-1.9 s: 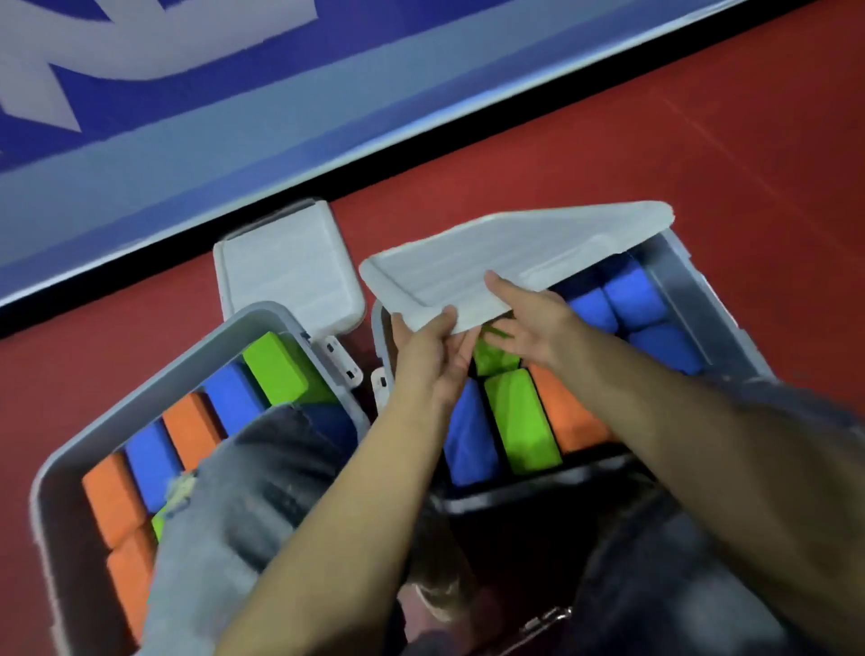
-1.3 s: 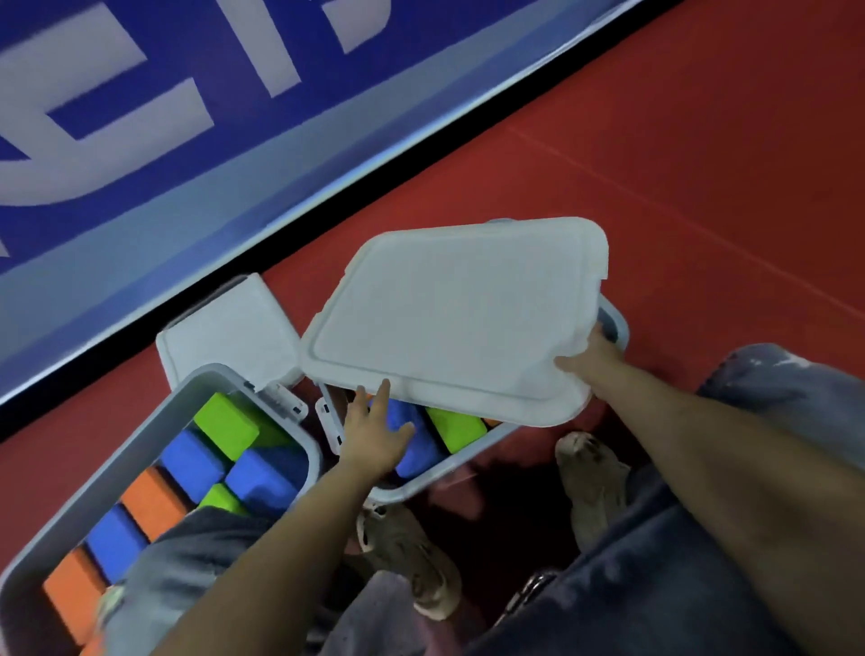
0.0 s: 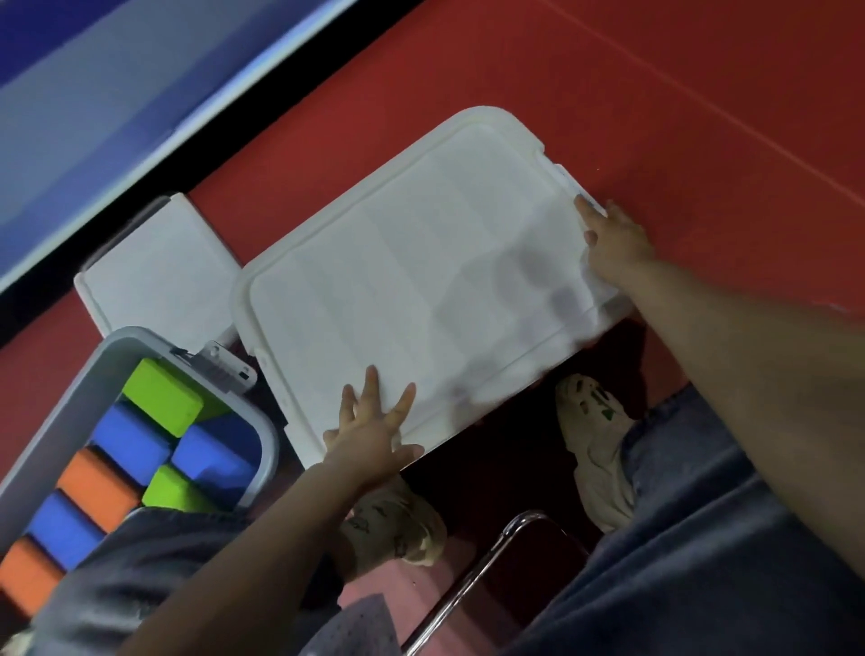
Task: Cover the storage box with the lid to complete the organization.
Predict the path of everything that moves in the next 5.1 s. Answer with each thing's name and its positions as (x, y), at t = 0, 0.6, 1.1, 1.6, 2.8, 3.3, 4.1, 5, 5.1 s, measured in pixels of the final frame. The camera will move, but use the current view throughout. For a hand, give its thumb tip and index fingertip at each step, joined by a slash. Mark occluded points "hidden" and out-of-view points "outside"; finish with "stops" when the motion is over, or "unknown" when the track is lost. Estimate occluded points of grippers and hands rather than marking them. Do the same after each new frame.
white plastic lid: (426, 291) (406, 315) (400, 314) (404, 315) (503, 255) (499, 246) (492, 258) (545, 202) (547, 193)
gray storage box of colored blocks: (453, 372) hidden hidden hidden hidden hidden hidden (522, 258) (514, 265)
left hand: (421, 446)/(413, 383) (476, 379)/(460, 308) (474, 376)/(461, 309) (474, 376)/(461, 309) (311, 388)/(297, 396) (316, 398)/(305, 405) (334, 430)/(289, 401) (334, 341)/(315, 303) (266, 371)/(243, 337)
right hand: (590, 230)/(580, 196) (579, 230)/(615, 205) (575, 232)/(603, 187) (577, 221)/(582, 184) (361, 444)/(336, 383) (370, 444)/(340, 382) (410, 467)/(369, 400) (382, 346)/(404, 309) (346, 354)/(378, 321)

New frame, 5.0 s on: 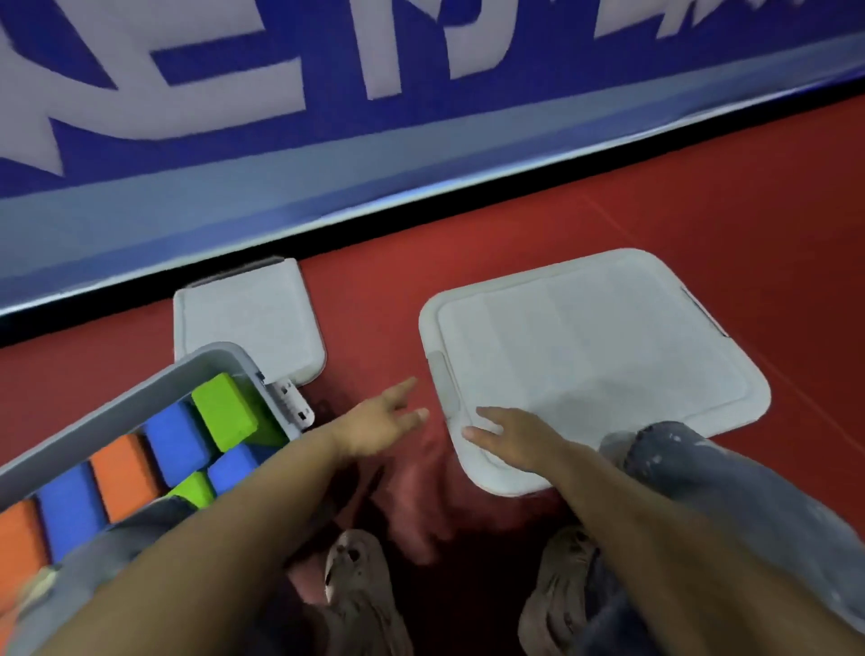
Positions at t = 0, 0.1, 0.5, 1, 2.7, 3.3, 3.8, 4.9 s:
white plastic lid: (588, 363) (592, 356) (571, 333) stops
white plastic lid: (247, 318) (247, 318) (247, 318) (247, 318) (216, 299) (125, 363) (180, 461) (161, 503)
gray storage box of colored blocks: (581, 399) (578, 404) hidden hidden hidden hidden hidden (373, 366)
left hand: (428, 411)/(413, 377) (373, 416)/(354, 383) (175, 448)/(173, 418) (187, 352)/(176, 343) (174, 318)/(180, 342) (42, 388)/outside outside outside
right hand: (461, 430)/(478, 407) (440, 424)/(461, 408) (222, 477)/(256, 437) (295, 342)/(304, 336) (275, 289)/(284, 290) (157, 425)/(172, 427) (173, 599)/(176, 537) (197, 594)/(120, 601)

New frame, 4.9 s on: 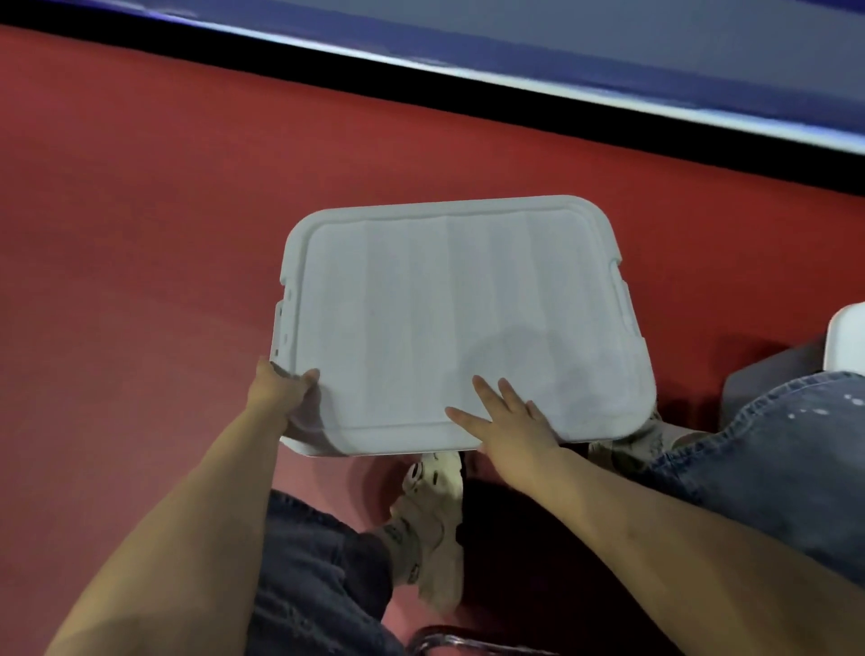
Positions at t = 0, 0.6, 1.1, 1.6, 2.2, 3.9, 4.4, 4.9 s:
white plastic lid: (459, 325) (451, 325) (454, 322) (459, 322) (474, 313) (515, 321) (630, 313) (673, 350)
gray storage box of colored blocks: hidden hidden hidden hidden hidden (537, 424) (588, 437) (519, 383)
left hand: (316, 372)/(279, 373) (314, 355)/(300, 377) (299, 346)/(270, 344) (449, 350)/(412, 309) (498, 383)/(458, 335) unknown
right hand: (506, 438)/(447, 398) (599, 371)/(603, 339) (606, 367)/(613, 334) (606, 362)/(643, 337) (608, 334)/(650, 316) (643, 423)/(639, 425) (729, 465)/(732, 456) (811, 530)/(801, 522)

